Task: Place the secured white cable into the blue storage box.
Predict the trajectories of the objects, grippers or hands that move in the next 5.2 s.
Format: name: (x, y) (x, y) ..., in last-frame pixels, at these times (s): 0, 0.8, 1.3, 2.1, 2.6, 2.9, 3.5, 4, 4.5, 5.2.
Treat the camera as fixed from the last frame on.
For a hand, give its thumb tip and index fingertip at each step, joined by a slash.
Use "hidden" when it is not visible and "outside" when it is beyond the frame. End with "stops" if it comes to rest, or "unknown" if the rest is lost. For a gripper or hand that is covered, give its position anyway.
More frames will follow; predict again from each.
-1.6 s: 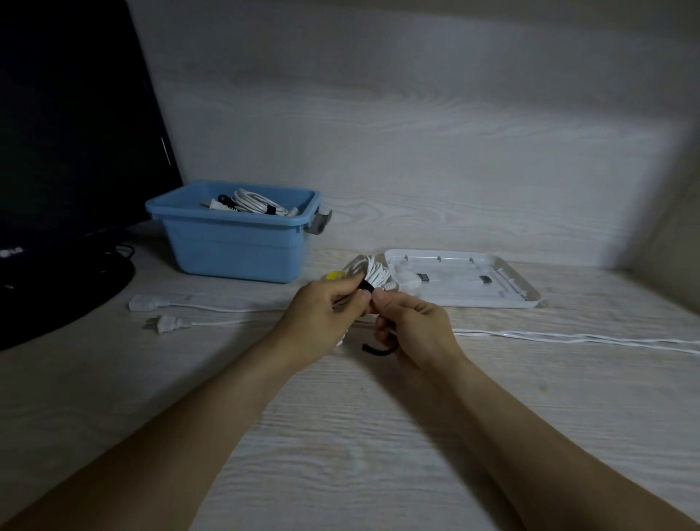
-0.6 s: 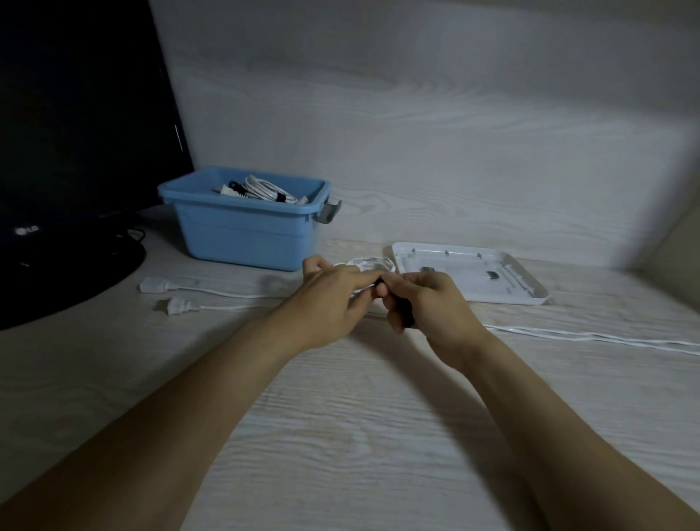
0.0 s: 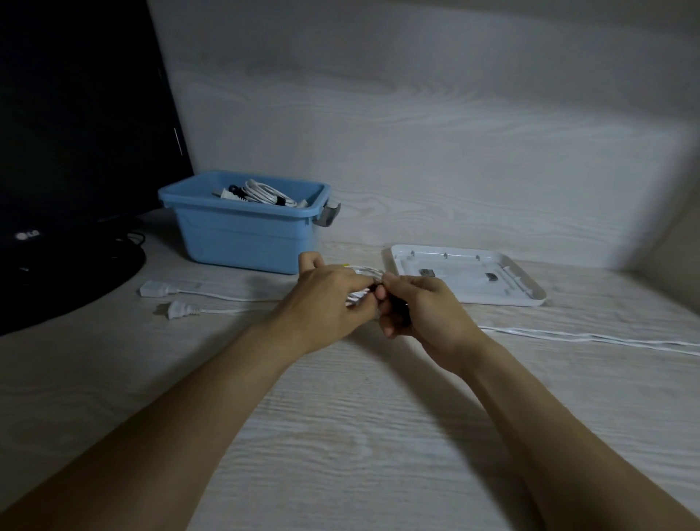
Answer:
coiled white power cable: (359, 285) (352, 312) (350, 316) (346, 324) (350, 304) (355, 297) (353, 300) (364, 324) (375, 319) (369, 314)
black cable strap: (396, 302) (354, 284) (354, 288) (351, 303) (344, 284) (345, 285) (344, 298) (375, 298) (376, 297) (363, 288)
left hand: (380, 288)/(378, 304) (352, 268)/(352, 297) (353, 270)/(347, 287) (348, 273)/(336, 306) (327, 242)/(339, 294) (333, 243)/(341, 298) (333, 249)/(332, 299) (356, 253)/(366, 284) (386, 304)/(373, 298) (364, 262)/(376, 292)
right hand: (384, 273)/(376, 299) (360, 288)/(362, 271) (361, 290)/(365, 266) (354, 296)/(366, 283) (349, 282)/(365, 285) (345, 288)/(353, 291) (344, 304)/(349, 315) (369, 274)/(361, 288) (371, 283)/(367, 285) (374, 298)/(371, 274)

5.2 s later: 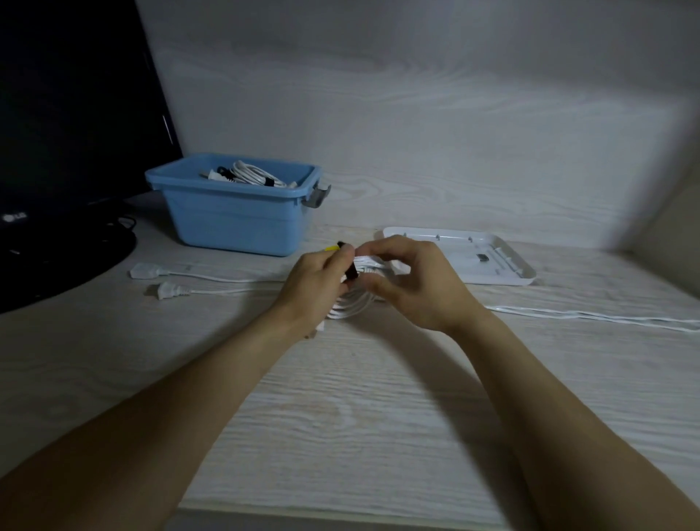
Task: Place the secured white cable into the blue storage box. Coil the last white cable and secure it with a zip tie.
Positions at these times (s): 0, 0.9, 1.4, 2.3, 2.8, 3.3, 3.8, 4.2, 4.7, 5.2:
coiled white power cable: (354, 291) (359, 284) (348, 287) (243, 166) (255, 190) (265, 190) (220, 176) stops
white power cable with two-prong plug: (499, 310) (499, 310) (499, 310) (499, 310) (499, 310) (499, 310) (499, 310) (346, 285) (459, 342) (689, 487)
left hand: (351, 241)/(363, 271) (356, 234)/(355, 289) (353, 252)/(363, 281) (233, 161)/(227, 164) (251, 187)/(244, 192) (260, 162)/(239, 166) (322, 289)/(334, 281) (310, 289)/(314, 289) (271, 295)/(262, 300) (370, 359)/(295, 404)
right hand: (361, 277)/(357, 253) (375, 263)/(367, 242) (360, 264)/(358, 238) (388, 275)/(399, 255) (386, 281)/(396, 260) (370, 289)/(378, 277) (371, 303)/(372, 300) (376, 295)/(376, 298) (592, 359)/(634, 393) outside

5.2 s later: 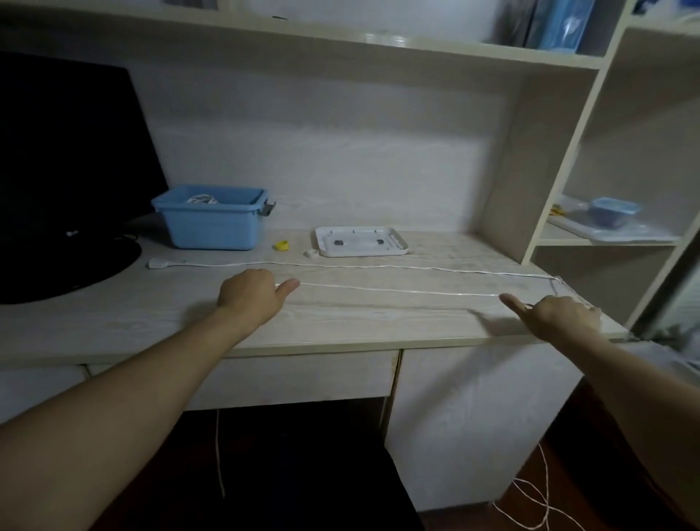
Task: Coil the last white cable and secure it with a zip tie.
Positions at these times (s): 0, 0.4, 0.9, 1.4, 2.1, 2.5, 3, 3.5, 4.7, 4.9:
white power cable with two-prong plug: (399, 291) (432, 310) (431, 329) (472, 355) (428, 461) (391, 436) (397, 419) (342, 528) (374, 514) (373, 512)
left hand: (296, 277)/(264, 300) (274, 276)/(248, 305) (289, 289)/(277, 294) (348, 280)/(349, 289) (396, 368)/(402, 386) (364, 412)/(372, 432) (317, 422)/(305, 468) (305, 425)/(317, 416) (368, 493)/(370, 516) (371, 504)/(377, 516)
right hand: (504, 294)/(546, 322) (570, 325)/(594, 337) (573, 287)/(582, 318) (582, 311)/(601, 321) (528, 440)/(540, 428) (400, 431)/(394, 453) (474, 391)/(488, 402) (366, 529)/(345, 511) (385, 455)/(374, 485) (389, 452)/(377, 482)

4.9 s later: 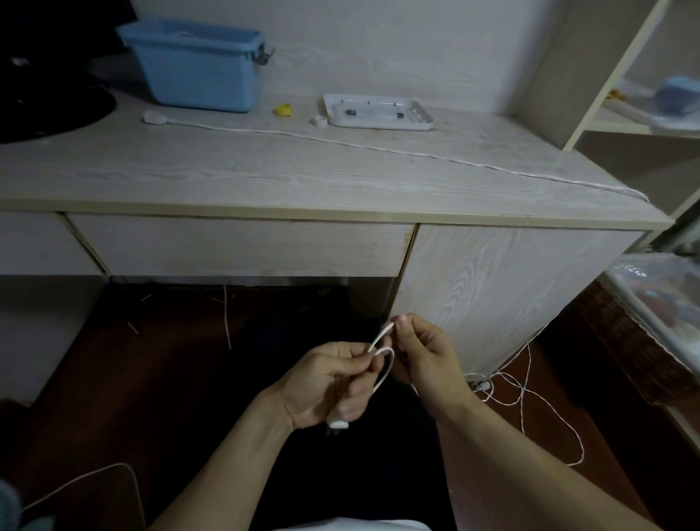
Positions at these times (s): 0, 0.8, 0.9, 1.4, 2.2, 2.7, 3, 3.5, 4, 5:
white power cable with two-prong plug: (381, 357) (330, 312) (335, 312) (307, 363) (344, 342) (296, 313) (299, 345) (328, 365) (346, 359) (308, 351)
left hand: (376, 357)/(382, 367) (302, 305)/(308, 295) (316, 314)/(316, 295) (267, 279)/(286, 281) (330, 323)/(308, 339) (237, 280)/(241, 281) (278, 286)/(290, 284) (328, 329)/(338, 351) (342, 328)/(315, 351) (275, 289)/(283, 302)
right hand: (397, 315)/(383, 340) (412, 308)/(405, 322) (416, 307)/(406, 323) (353, 409)/(334, 402) (381, 329)/(381, 349) (382, 351)/(381, 357) (358, 378)/(358, 388) (370, 347)/(371, 344) (372, 334)/(374, 353) (346, 391)/(341, 386)

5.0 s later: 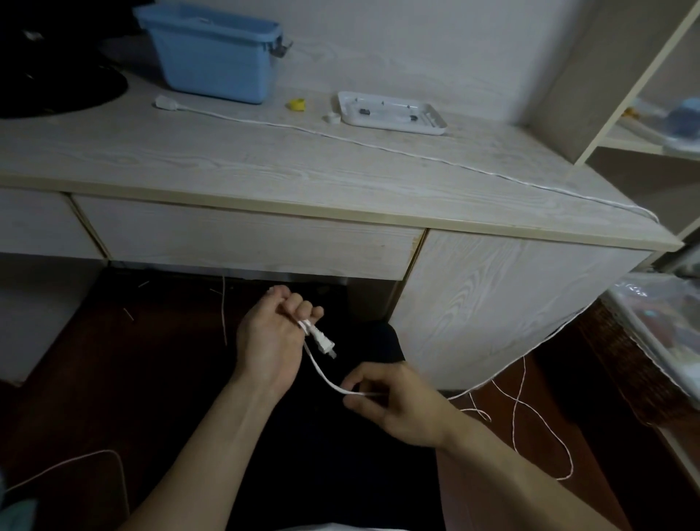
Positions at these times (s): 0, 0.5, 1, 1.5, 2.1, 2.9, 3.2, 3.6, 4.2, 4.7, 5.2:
white power cable with two-prong plug: (311, 350) (370, 357) (333, 324) (321, 317) (326, 325) (338, 347) (357, 372) (304, 321) (295, 307) (362, 348) (331, 343)
left hand: (280, 285)/(288, 299) (368, 341)/(351, 380) (313, 291)/(302, 324) (306, 290)/(296, 322) (292, 291)/(285, 320) (337, 348)/(351, 352) (373, 345)/(359, 384) (267, 293)/(280, 310) (305, 310)/(314, 303) (364, 337)/(367, 370) (331, 304)/(305, 338)
right hand: (346, 394)/(341, 389) (366, 360)/(382, 352) (424, 322)/(430, 326) (456, 301)/(462, 308) (426, 323)/(420, 328) (381, 352)/(372, 362) (389, 343)/(386, 346) (398, 347)/(391, 357) (381, 391)/(373, 393) (406, 328)/(398, 329) (410, 326)/(405, 343)

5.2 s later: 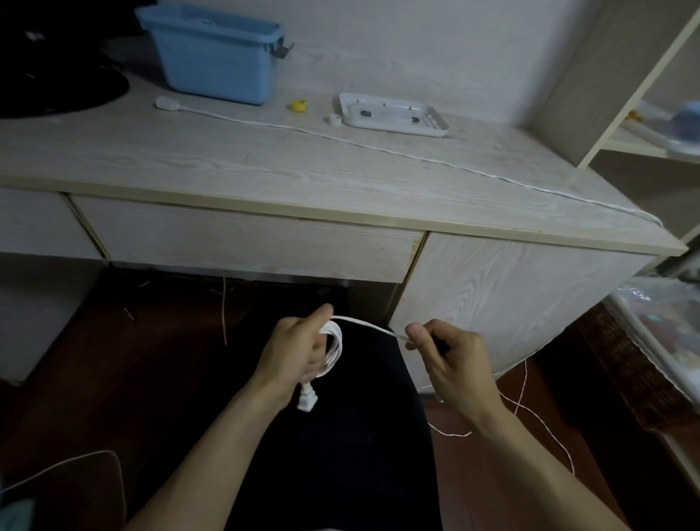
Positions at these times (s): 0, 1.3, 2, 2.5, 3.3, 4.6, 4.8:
white power cable with two-prong plug: (329, 346) (353, 364) (356, 356) (359, 188) (283, 77) (313, 80) (314, 82)
white cable strap: (334, 119) (334, 119) (334, 119) (334, 119) hidden (326, 85) (323, 86)
left hand: (329, 307)/(302, 341) (361, 336)/(360, 379) (359, 317)/(350, 343) (357, 152)/(348, 166) (262, 52)/(268, 62) (315, 75)/(323, 88) (312, 76)/(315, 95)
right hand: (408, 330)/(404, 347) (365, 362)/(374, 344) (365, 335)/(355, 331) (371, 162)/(363, 159) (331, 117)/(335, 120) (320, 82)/(321, 99) (317, 83)/(310, 97)

